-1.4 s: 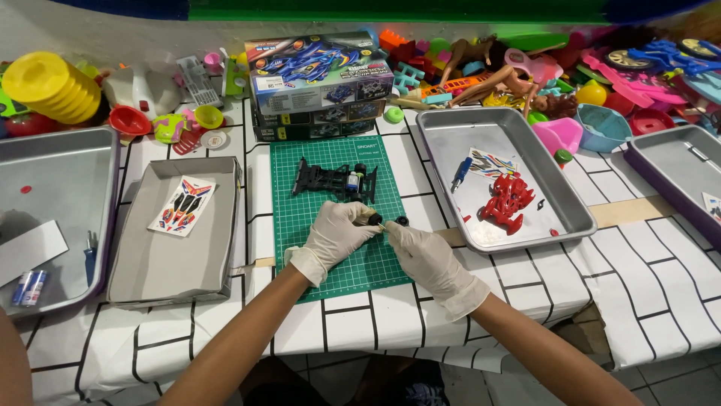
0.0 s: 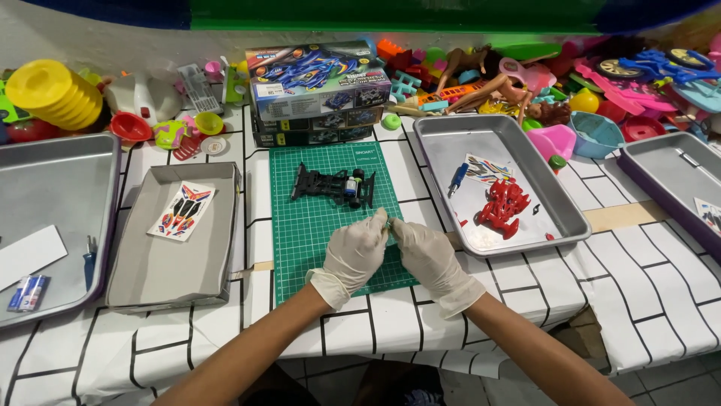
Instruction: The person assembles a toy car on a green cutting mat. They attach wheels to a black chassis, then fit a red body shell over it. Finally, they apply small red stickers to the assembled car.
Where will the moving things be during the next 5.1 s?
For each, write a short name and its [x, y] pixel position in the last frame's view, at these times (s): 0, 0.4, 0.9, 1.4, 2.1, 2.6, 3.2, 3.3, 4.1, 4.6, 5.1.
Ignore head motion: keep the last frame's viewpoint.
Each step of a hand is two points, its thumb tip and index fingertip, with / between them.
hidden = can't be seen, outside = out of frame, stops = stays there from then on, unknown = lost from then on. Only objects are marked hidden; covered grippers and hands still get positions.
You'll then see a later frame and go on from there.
black toy car chassis: [333, 186] [333, 186] [335, 190] [349, 205] [349, 206] [350, 205] [363, 227] [366, 229] [389, 225] [398, 228] [374, 227]
small black wheel: hidden [382, 220] [413, 213] [402, 234] [399, 238] [395, 238] [391, 224] [395, 220] hidden hidden hidden
left hand: [384, 225]/[380, 230] [389, 226]/[391, 216] [315, 208]/[321, 179] [352, 251]/[324, 208] [354, 246]/[322, 220] [357, 248]/[323, 222] [368, 239]/[362, 215] [382, 241]/[374, 211] [399, 224]/[390, 226] [412, 243]/[398, 217] [392, 205]/[394, 192]
right hand: [397, 233]/[392, 218] [396, 230]/[391, 207] [408, 218]/[406, 196] [386, 238]/[386, 221] [389, 244]/[384, 227] [388, 245]/[382, 228] [390, 228]/[386, 210] [395, 225]/[391, 207] [406, 219]/[402, 204] [399, 213]/[398, 199] [379, 186]/[383, 182]

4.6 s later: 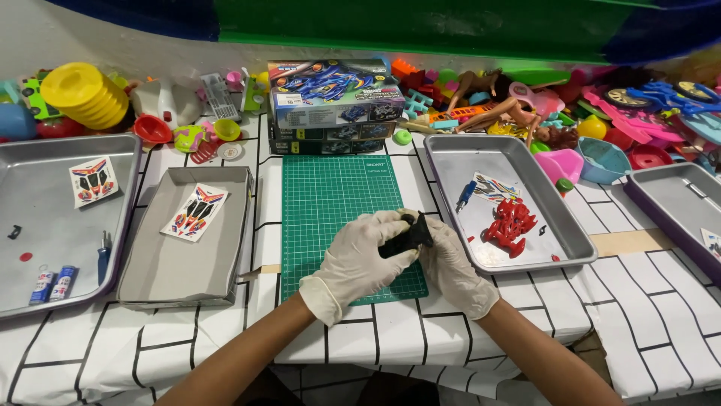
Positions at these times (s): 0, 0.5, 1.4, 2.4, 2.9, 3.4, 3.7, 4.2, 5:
black toy car chassis: [406, 238] [382, 235] [381, 241] [380, 243] [372, 231] [364, 235] [366, 236] [376, 238] [380, 251]
left hand: [420, 252]/[406, 227] [402, 214]/[404, 203] [392, 246]/[392, 240] [403, 247]/[395, 234] [387, 219]/[388, 206] [373, 207]/[382, 202] [377, 216]/[386, 214] [385, 231]/[391, 208] [399, 246]/[391, 212]
right hand: [407, 223]/[406, 209] [389, 195]/[393, 193] [388, 202]/[390, 208] [389, 204]/[387, 207] [392, 207]/[388, 200] [396, 214]/[389, 205] [394, 213]/[388, 201] [398, 217]/[388, 198] [388, 219]/[374, 201]

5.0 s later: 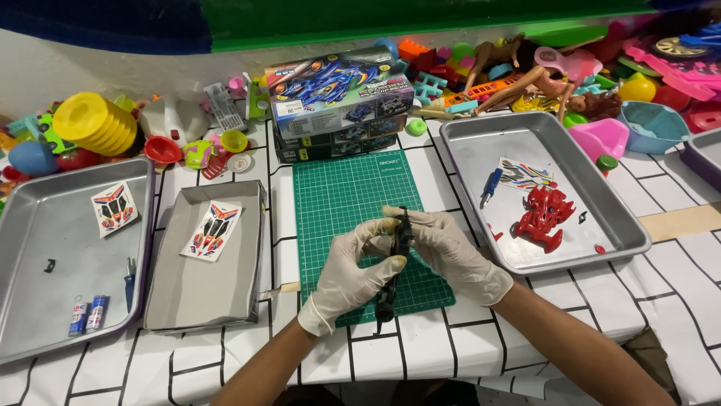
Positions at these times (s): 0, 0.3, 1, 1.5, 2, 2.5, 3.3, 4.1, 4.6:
black toy car chassis: [393, 266] [393, 266] [388, 269] [396, 257] [379, 235] [388, 236] [386, 244] [410, 241] [405, 241]
small black wheel: hidden hidden hidden [387, 221] [357, 207] [372, 220] [376, 225] [376, 229] [373, 231]
left hand: [412, 262]/[401, 223] [408, 260]/[397, 220] [407, 259]/[397, 220] [412, 261]/[380, 204] [395, 227]/[368, 201] [384, 231]/[389, 202] [388, 237]/[391, 218] [389, 235]/[392, 225] [378, 229]/[390, 238]
right hand: [399, 231]/[384, 210] [399, 228]/[387, 206] [398, 232]/[383, 210] [395, 225]/[384, 210] [375, 257]/[372, 230] [424, 240]/[401, 214] [411, 249]/[399, 221] [412, 230]/[407, 235] [414, 233]/[408, 226]

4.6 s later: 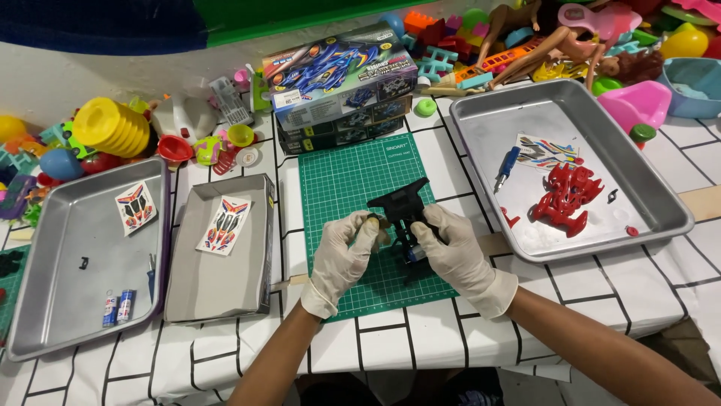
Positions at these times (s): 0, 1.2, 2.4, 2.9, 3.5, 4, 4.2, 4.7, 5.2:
black toy car chassis: [409, 230] [385, 238] [398, 232] [357, 221] [374, 238] [379, 235] stops
small black wheel: [373, 222] [372, 219] [371, 219] [329, 202] [350, 212] stops
left hand: [377, 220]/[390, 228] [380, 226]/[386, 208] [389, 232]/[391, 211] [349, 198]/[348, 205] [368, 212]/[363, 213] [374, 218]/[361, 195] [378, 217]/[362, 191] [381, 213]/[377, 210] [384, 221]/[371, 201]
right hand: [420, 221]/[414, 214] [406, 241]/[398, 216] [407, 231]/[408, 212] [422, 223]/[423, 199] [406, 209]/[398, 191] [405, 208]/[399, 202] [403, 204]/[399, 206] stops

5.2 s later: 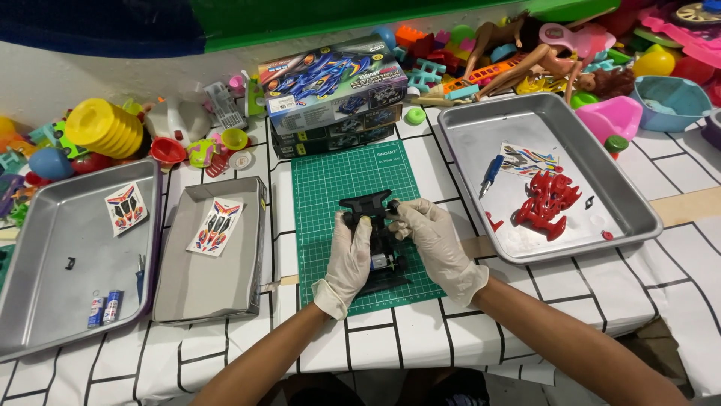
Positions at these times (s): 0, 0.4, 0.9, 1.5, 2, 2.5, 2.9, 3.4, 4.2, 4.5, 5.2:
black toy car chassis: [375, 240] [376, 240] [376, 241] [379, 239] [380, 241] [382, 240] [386, 208] [385, 213] [381, 228] [388, 236] [388, 235]
small black wheel: [349, 219] [349, 220] [350, 220] [353, 219] [353, 219] [356, 220] hidden hidden [362, 210] [360, 224] [360, 220]
small black wheel: [393, 206] [394, 207] [394, 208] [397, 205] [396, 205] [394, 205] hidden hidden hidden [366, 256] [367, 253]
left hand: [378, 225]/[366, 206] [378, 227]/[364, 205] [376, 223]/[368, 207] [379, 222]/[364, 201] [372, 224]/[360, 200] [357, 226]/[357, 210] [383, 222]/[387, 214] [380, 224]/[386, 236] [358, 232]/[356, 244] [360, 243]/[336, 256] [369, 269]/[353, 214]
right hand: [397, 205]/[394, 208] [399, 209]/[396, 212] [399, 208]/[396, 211] [400, 206]/[398, 211] [399, 207]/[397, 211] [397, 209]/[394, 210] [371, 236]/[393, 170] [373, 242]/[378, 176] [395, 262]/[397, 180] [560, 203]/[527, 167] [568, 231]/[563, 184]

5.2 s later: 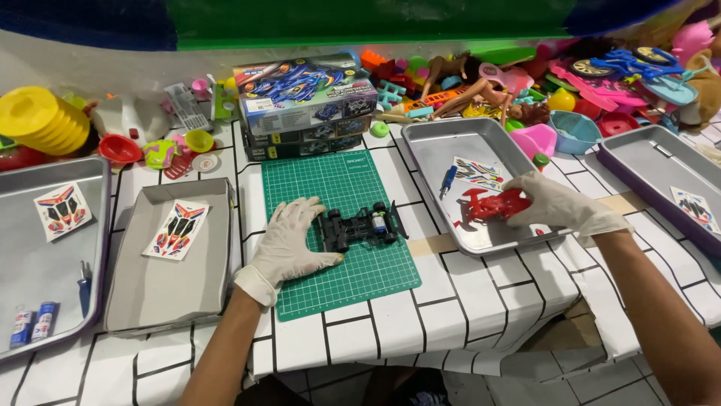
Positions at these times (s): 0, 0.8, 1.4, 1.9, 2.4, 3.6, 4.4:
black toy car chassis: [360, 229] [355, 233] [351, 231] [349, 232] [355, 230] [327, 200] [333, 201]
red car body shell: [496, 205] [360, 229] [359, 227] [357, 231] [356, 226] [327, 201] [344, 206]
left hand: [343, 260]/[326, 210] [341, 265]/[325, 212] [341, 265]/[323, 208] [342, 266]/[322, 208] [339, 268]/[325, 203] [327, 186]/[335, 191] [355, 216]/[345, 190]
right hand: [510, 224]/[504, 186] [376, 242]/[354, 212] [373, 242]/[352, 212] [368, 249]/[352, 217] [378, 228]/[393, 226] [452, 234]/[445, 220] [359, 194]/[353, 183]

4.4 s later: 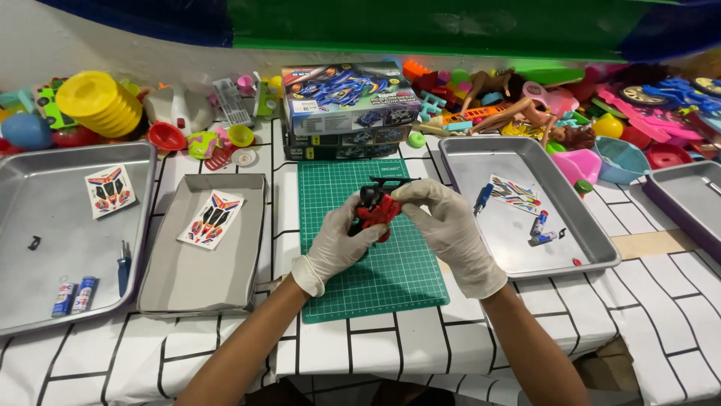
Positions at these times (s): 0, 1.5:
left hand: [393, 227]/[385, 200] [386, 228]/[372, 210]
right hand: [400, 206]/[397, 194] [384, 226]/[389, 213]

